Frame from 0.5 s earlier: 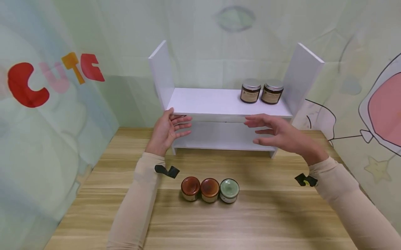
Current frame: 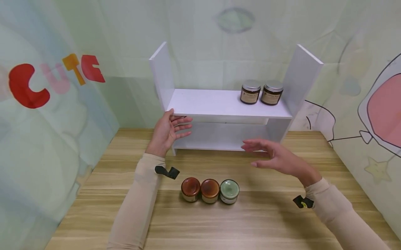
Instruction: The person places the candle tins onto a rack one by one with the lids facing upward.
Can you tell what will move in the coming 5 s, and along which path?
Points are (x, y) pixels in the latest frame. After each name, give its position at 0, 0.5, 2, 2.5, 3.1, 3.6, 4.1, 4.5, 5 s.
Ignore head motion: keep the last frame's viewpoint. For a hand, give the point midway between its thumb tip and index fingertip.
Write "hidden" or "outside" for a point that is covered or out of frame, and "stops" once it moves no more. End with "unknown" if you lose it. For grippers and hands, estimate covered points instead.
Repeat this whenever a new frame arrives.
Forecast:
right hand: (239, 153) (236, 167) (227, 181) (223, 185) (219, 188) stops

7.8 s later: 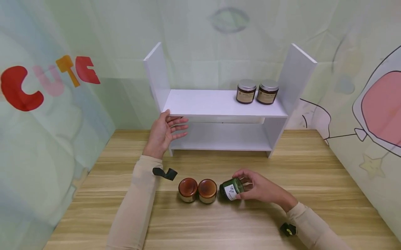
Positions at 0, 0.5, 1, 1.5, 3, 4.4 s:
right hand: (227, 186) (228, 188) (229, 189) (228, 189) (219, 186) (217, 188)

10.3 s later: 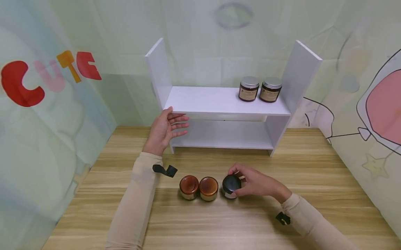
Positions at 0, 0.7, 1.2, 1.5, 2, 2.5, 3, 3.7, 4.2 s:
green candle jar with black lid: (231, 187) (232, 187) (232, 187) (232, 187) (232, 186) (235, 179) (238, 172) (240, 159) (241, 152)
right hand: (223, 184) (222, 183) (223, 184) (223, 185) (223, 184) (226, 176) (228, 168) (231, 156) (232, 149)

